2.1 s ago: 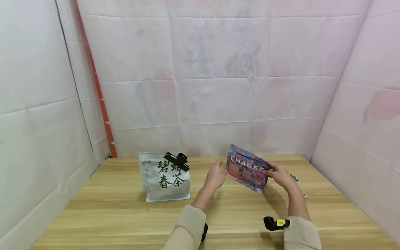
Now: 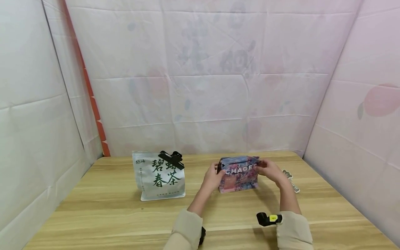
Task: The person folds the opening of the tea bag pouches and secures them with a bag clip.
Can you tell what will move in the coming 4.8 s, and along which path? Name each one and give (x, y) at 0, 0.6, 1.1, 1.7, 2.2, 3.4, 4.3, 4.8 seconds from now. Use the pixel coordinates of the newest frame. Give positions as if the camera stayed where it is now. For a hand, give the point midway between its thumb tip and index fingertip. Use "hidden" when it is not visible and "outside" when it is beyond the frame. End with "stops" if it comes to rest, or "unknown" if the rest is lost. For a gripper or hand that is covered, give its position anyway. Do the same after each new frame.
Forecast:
pink and blue CHAGEE tea pouch: (239, 174) (235, 176) (230, 177) (226, 177) stops
left hand: (229, 168) (224, 168) (218, 166) (213, 164) (211, 164) (220, 159) (241, 160) (242, 165)
right hand: (264, 167) (259, 168) (255, 170) (252, 173) (248, 173) (248, 164) (247, 167) (246, 167)

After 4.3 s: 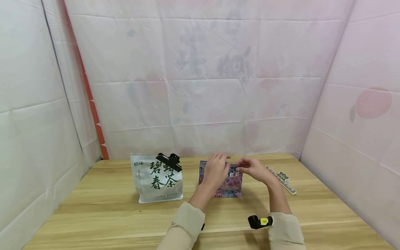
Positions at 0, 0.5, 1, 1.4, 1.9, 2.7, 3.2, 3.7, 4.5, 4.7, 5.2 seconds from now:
left hand: (237, 161) (239, 167) (240, 167) (240, 168) (240, 169) (238, 167) (239, 169) (240, 170) (240, 170) (240, 170) (238, 166)

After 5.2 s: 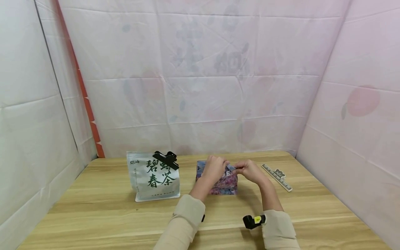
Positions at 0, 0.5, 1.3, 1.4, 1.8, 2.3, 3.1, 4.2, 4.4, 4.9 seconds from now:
right hand: (240, 173) (240, 173) (240, 173) (240, 173) (241, 174) (240, 174) (242, 169) (287, 171) (286, 177) (286, 176)

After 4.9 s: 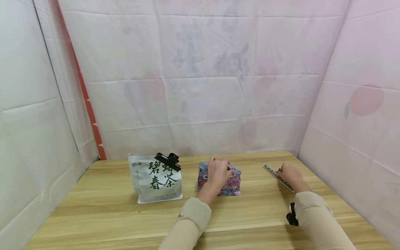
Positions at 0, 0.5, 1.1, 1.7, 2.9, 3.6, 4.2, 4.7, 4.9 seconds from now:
white bag clip with dark stripe: (279, 178) (277, 177) (272, 168) (261, 164) (247, 158) (242, 154) (234, 160) stops
left hand: (239, 170) (240, 170) (240, 170) (240, 170) (239, 169) (239, 169) (239, 170) (231, 168) (225, 169)
right hand: (288, 176) (287, 173) (281, 164) (271, 160) (260, 155) (257, 152) (248, 158) stops

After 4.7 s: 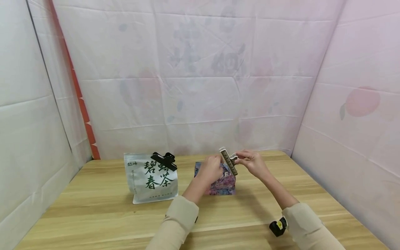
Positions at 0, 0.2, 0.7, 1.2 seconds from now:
left hand: (227, 167) (221, 168) (214, 170) unknown

